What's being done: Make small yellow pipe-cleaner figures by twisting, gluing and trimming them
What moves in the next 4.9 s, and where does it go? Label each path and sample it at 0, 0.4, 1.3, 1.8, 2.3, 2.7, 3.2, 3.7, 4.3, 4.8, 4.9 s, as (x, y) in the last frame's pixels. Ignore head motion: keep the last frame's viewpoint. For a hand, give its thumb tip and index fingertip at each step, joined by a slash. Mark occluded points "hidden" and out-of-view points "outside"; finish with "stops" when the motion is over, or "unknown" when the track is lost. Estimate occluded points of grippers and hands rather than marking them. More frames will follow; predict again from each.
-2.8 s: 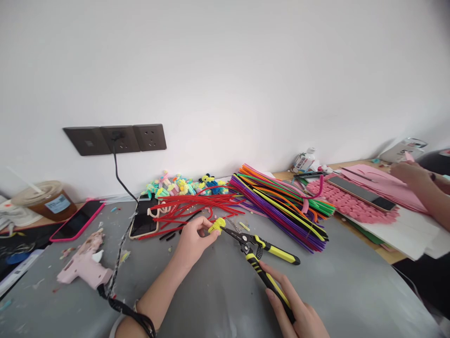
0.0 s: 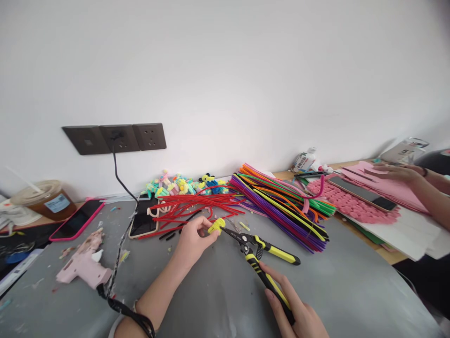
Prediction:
small yellow pipe-cleaner figure: (217, 225) (218, 225) (218, 224) (219, 226) (220, 229) (221, 228) (220, 227) (219, 226) (220, 225) (221, 236) (222, 236)
black and yellow wire-cutter pliers: (255, 252) (254, 251) (255, 253) (257, 254) (262, 255) (267, 254) (269, 247) (286, 237) (272, 249) (264, 260) (263, 261)
left hand: (218, 232)/(212, 233) (218, 231)/(212, 233) (218, 232)/(211, 233) (216, 233)/(212, 230) (218, 236)/(213, 233) (219, 236)/(215, 232) (215, 234)/(214, 228) (217, 231)/(215, 229) (217, 232)/(216, 229) (218, 240)/(220, 239) (217, 239)/(220, 239)
right hand: (269, 291)/(259, 265) (269, 292)/(259, 266) (272, 295)/(261, 269) (276, 291)/(264, 268) (265, 265)/(260, 249) (255, 253)/(250, 239) (257, 243)/(251, 243) (274, 233)/(267, 227) (277, 245)/(268, 228) (264, 245)/(249, 240) (262, 247)/(246, 241)

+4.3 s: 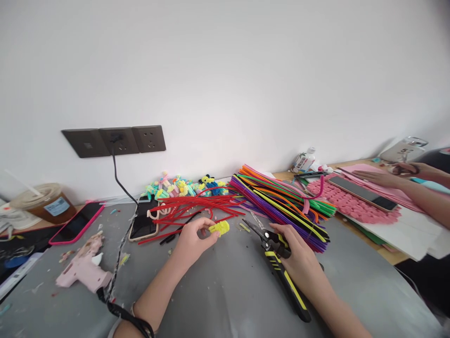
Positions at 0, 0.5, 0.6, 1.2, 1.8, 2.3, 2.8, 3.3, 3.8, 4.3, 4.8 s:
small yellow pipe-cleaner figure: (220, 227) (222, 238) stops
black and yellow wire-cutter pliers: (273, 251) (265, 262) (264, 263) (262, 265) (262, 266) (262, 257) stops
left hand: (217, 234)/(216, 231) (218, 242)/(220, 241) (218, 241)/(220, 241) (218, 240)/(219, 241) (218, 240)/(218, 241) (218, 241)/(217, 243) stops
right hand: (278, 247)/(269, 229) (264, 247)/(250, 241) (263, 248)/(247, 243) (259, 250)/(243, 244) (260, 250)/(244, 245) (260, 241)/(245, 235) (259, 241)/(245, 236) (259, 242)/(246, 237) (261, 241)/(246, 236) (259, 242)/(245, 237) (267, 244)/(246, 237)

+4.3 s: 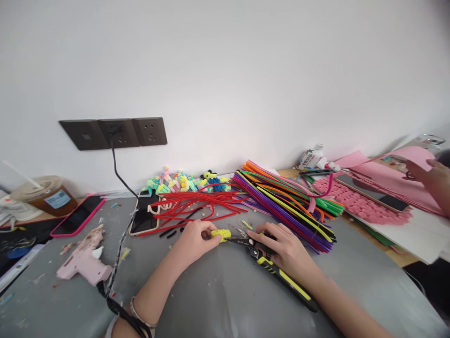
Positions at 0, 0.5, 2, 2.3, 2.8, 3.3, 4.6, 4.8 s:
right hand: (262, 239)/(248, 234) (269, 241)/(249, 234) (270, 239)/(251, 237) (278, 243)/(249, 231) (271, 248)/(249, 233) (276, 250)/(250, 227) (248, 203)/(248, 211) (247, 205)/(245, 209)

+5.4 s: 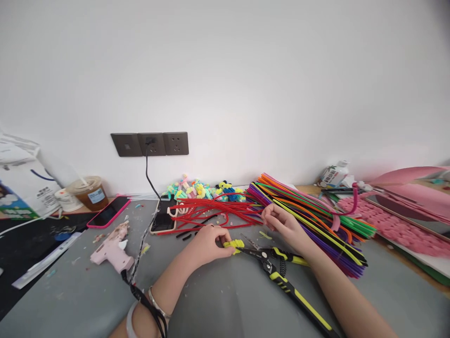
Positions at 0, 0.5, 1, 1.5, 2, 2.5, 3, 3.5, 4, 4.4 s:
small yellow pipe-cleaner figure: (235, 245) (235, 244) (235, 243) (235, 243) (235, 244) (236, 248) (235, 247) (237, 238) (238, 231) (237, 227)
black and yellow wire-cutter pliers: (276, 267) (276, 267) (276, 267) (276, 267) (276, 267) (276, 267) (276, 271) (299, 263) (281, 250) (299, 243)
left hand: (234, 251)/(228, 250) (234, 250)/(228, 249) (235, 249)/(227, 249) (235, 249)/(227, 248) (233, 249)/(227, 249) (234, 252)/(230, 248) (233, 254)/(230, 248) (237, 245)/(230, 244) (240, 236)/(235, 239) (236, 229)/(236, 233)
right hand: (265, 213)/(269, 220) (271, 211)/(277, 219) (266, 212)/(267, 217) (266, 213)/(267, 219) (265, 216)/(268, 221) (262, 218)/(265, 224) (281, 288)/(280, 248) (309, 289)/(307, 289) (283, 261)/(287, 259) (241, 235)/(238, 220)

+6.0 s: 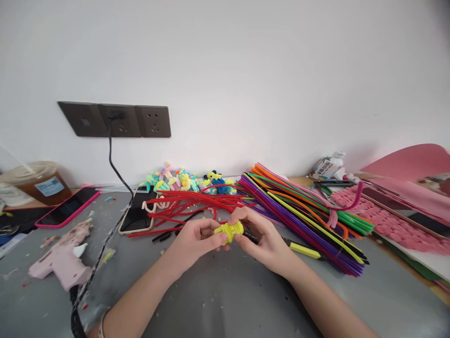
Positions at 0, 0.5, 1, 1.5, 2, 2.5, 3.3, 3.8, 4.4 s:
small yellow pipe-cleaner figure: (231, 230) (232, 228) (227, 225) (223, 231) (224, 228) (228, 232) (227, 224) (233, 223) (223, 218)
left hand: (231, 235)/(228, 238) (232, 234)/(230, 229) (227, 234)/(224, 223) (225, 238)/(229, 227) (220, 232)/(228, 214) (221, 235)/(227, 229) (224, 229)/(221, 227) (226, 224)/(225, 220) (220, 225)/(214, 216)
right hand: (234, 233)/(233, 230) (235, 230)/(233, 226) (230, 230)/(231, 221) (228, 230)/(230, 230) (234, 222)/(236, 229) (238, 219)/(242, 228) (230, 227)/(237, 240) (235, 227)/(233, 236) (256, 214)/(250, 208)

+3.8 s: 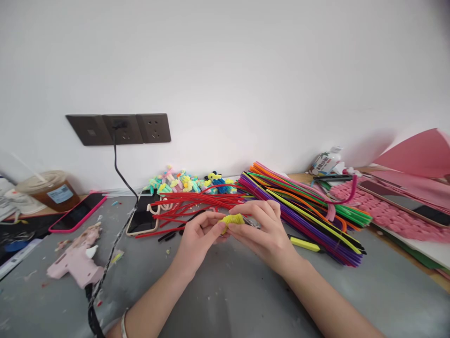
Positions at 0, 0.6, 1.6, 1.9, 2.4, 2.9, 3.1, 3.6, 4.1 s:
small yellow pipe-cleaner figure: (233, 220) (224, 216) (224, 215) (228, 220) (230, 222) stops
left hand: (227, 221)/(226, 218) (220, 223)/(215, 214) (221, 217)/(216, 211) (227, 222)/(226, 218) (228, 222)/(217, 227) (229, 223)/(223, 224) (233, 231)/(227, 225) (233, 233)/(228, 224) (228, 232)/(226, 222)
right hand: (235, 224)/(233, 232) (254, 211)/(248, 205) (238, 215)/(237, 215) (237, 214)/(237, 215) (233, 221)/(230, 210) (228, 230)/(230, 228) (229, 227)/(234, 227) (230, 225)/(232, 226) (228, 230)/(236, 228)

